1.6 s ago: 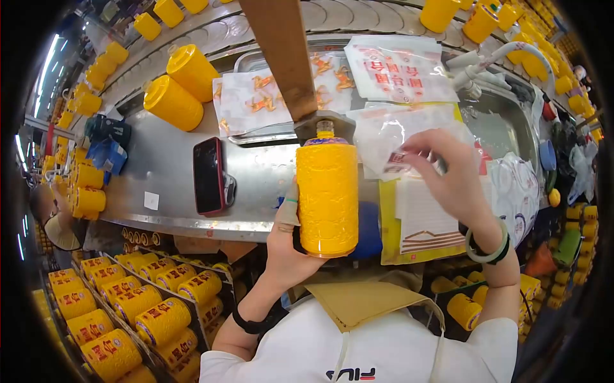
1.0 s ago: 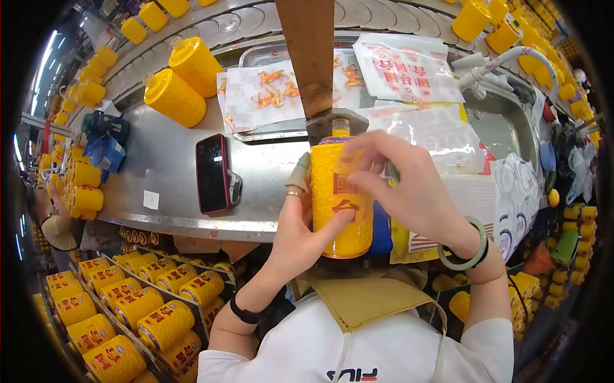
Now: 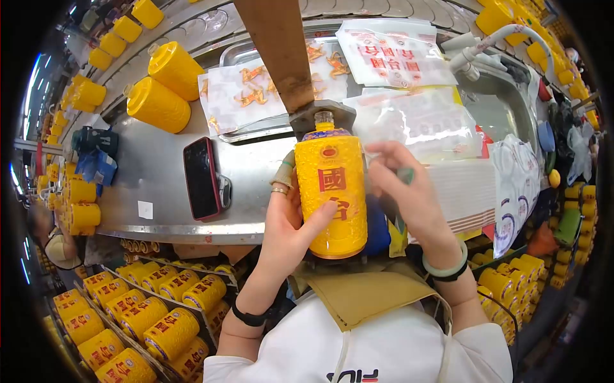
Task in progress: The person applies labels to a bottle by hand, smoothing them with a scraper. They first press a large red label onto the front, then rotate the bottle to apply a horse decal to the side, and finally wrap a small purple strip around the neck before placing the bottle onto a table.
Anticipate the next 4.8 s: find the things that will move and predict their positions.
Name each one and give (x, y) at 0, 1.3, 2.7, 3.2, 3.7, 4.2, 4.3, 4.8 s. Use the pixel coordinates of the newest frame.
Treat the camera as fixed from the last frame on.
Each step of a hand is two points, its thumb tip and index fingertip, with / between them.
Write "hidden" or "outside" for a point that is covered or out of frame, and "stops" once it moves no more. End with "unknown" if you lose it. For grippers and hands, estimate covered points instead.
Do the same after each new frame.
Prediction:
green and black scraper: (402, 182) (411, 188) (383, 169) stops
left hand: (335, 204)/(303, 151) (332, 204)/(295, 149) (321, 175)/(297, 135) stops
right hand: (370, 169)/(363, 155) (378, 183)/(377, 173) (342, 170)/(348, 135) (343, 173)/(347, 134) stops

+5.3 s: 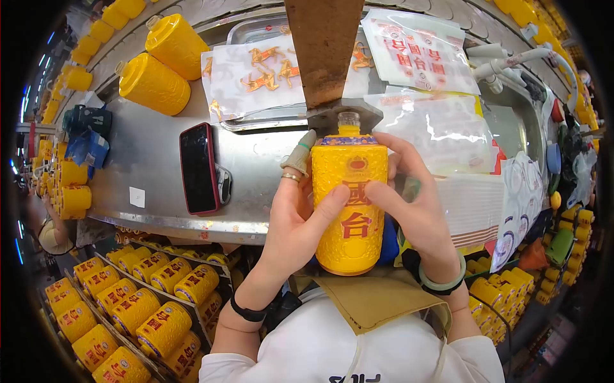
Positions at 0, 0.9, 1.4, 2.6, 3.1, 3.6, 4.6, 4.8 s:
green and black scraper: (411, 189) (430, 222) (430, 243) (441, 191) (442, 188) (415, 153) (408, 153) (415, 144)
left hand: (344, 190)/(319, 137) (344, 188)/(319, 137) (380, 245)/(369, 214) (262, 189)/(241, 152) (270, 206)/(263, 173) (318, 196)/(278, 143) (357, 197)/(320, 133) (351, 180)/(323, 127)
right hand: (363, 189)/(373, 141) (475, 171)/(448, 196) (388, 225)/(384, 234) (413, 166)/(401, 160) (415, 165)/(405, 158) (374, 147)/(371, 137) (360, 161)/(366, 137) (406, 134)/(407, 104)

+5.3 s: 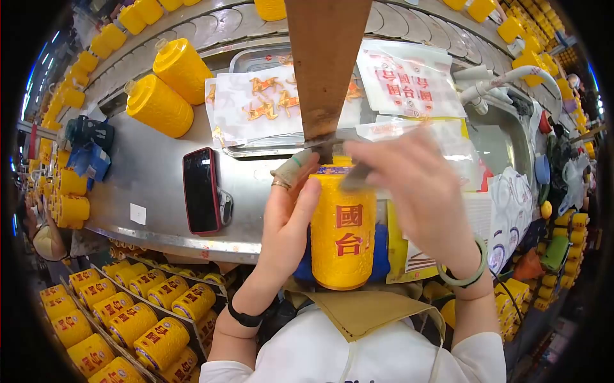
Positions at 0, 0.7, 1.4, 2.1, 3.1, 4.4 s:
yellow ceramic bottle: (342, 228) (331, 223) (346, 228) stops
red Chinese-character label: (349, 226) (325, 219) (345, 224) stops
green and black scraper: (358, 177) (404, 203) (422, 222) (390, 270) (383, 276) (384, 265)
left hand: (313, 183)/(311, 156) (295, 227)/(288, 199) (309, 251)/(276, 197) (355, 247)/(317, 190) (350, 263)/(361, 232) (348, 266)/(362, 241)
right hand: (380, 176)/(359, 147) (407, 206)/(407, 185) (423, 214)/(422, 193) (384, 270)/(375, 250) (386, 262)/(390, 248) (389, 253)/(391, 237)

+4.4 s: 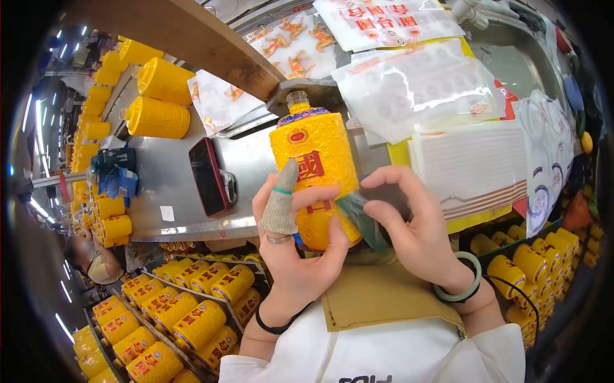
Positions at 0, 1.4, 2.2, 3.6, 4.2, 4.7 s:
yellow ceramic bottle: (317, 179) (315, 178) (320, 178) (310, 183) (305, 184) (314, 183)
green and black scraper: (366, 220) (366, 223) (390, 188) (361, 171) (315, 181) (386, 171)
left hand: (327, 224)/(325, 192) (324, 224)/(332, 193) (326, 230)/(311, 176) (301, 195)/(272, 145) (262, 184)/(275, 144) (300, 195)/(283, 147)
right hand: (371, 205)/(371, 184) (372, 204)/(371, 185) (383, 174)/(377, 157) (324, 193)/(343, 153) (333, 220)/(307, 215) (400, 176)/(398, 143)

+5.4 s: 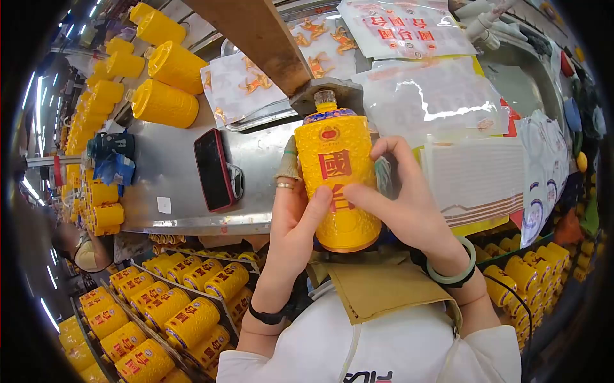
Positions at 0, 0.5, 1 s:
green and black scraper: (383, 175) (400, 184) (394, 180)
left hand: (325, 187)/(308, 146) (341, 193)/(320, 147) (356, 195)/(325, 144)
right hand: (348, 192)/(369, 153) (384, 165)/(383, 152) (395, 162)/(388, 146)

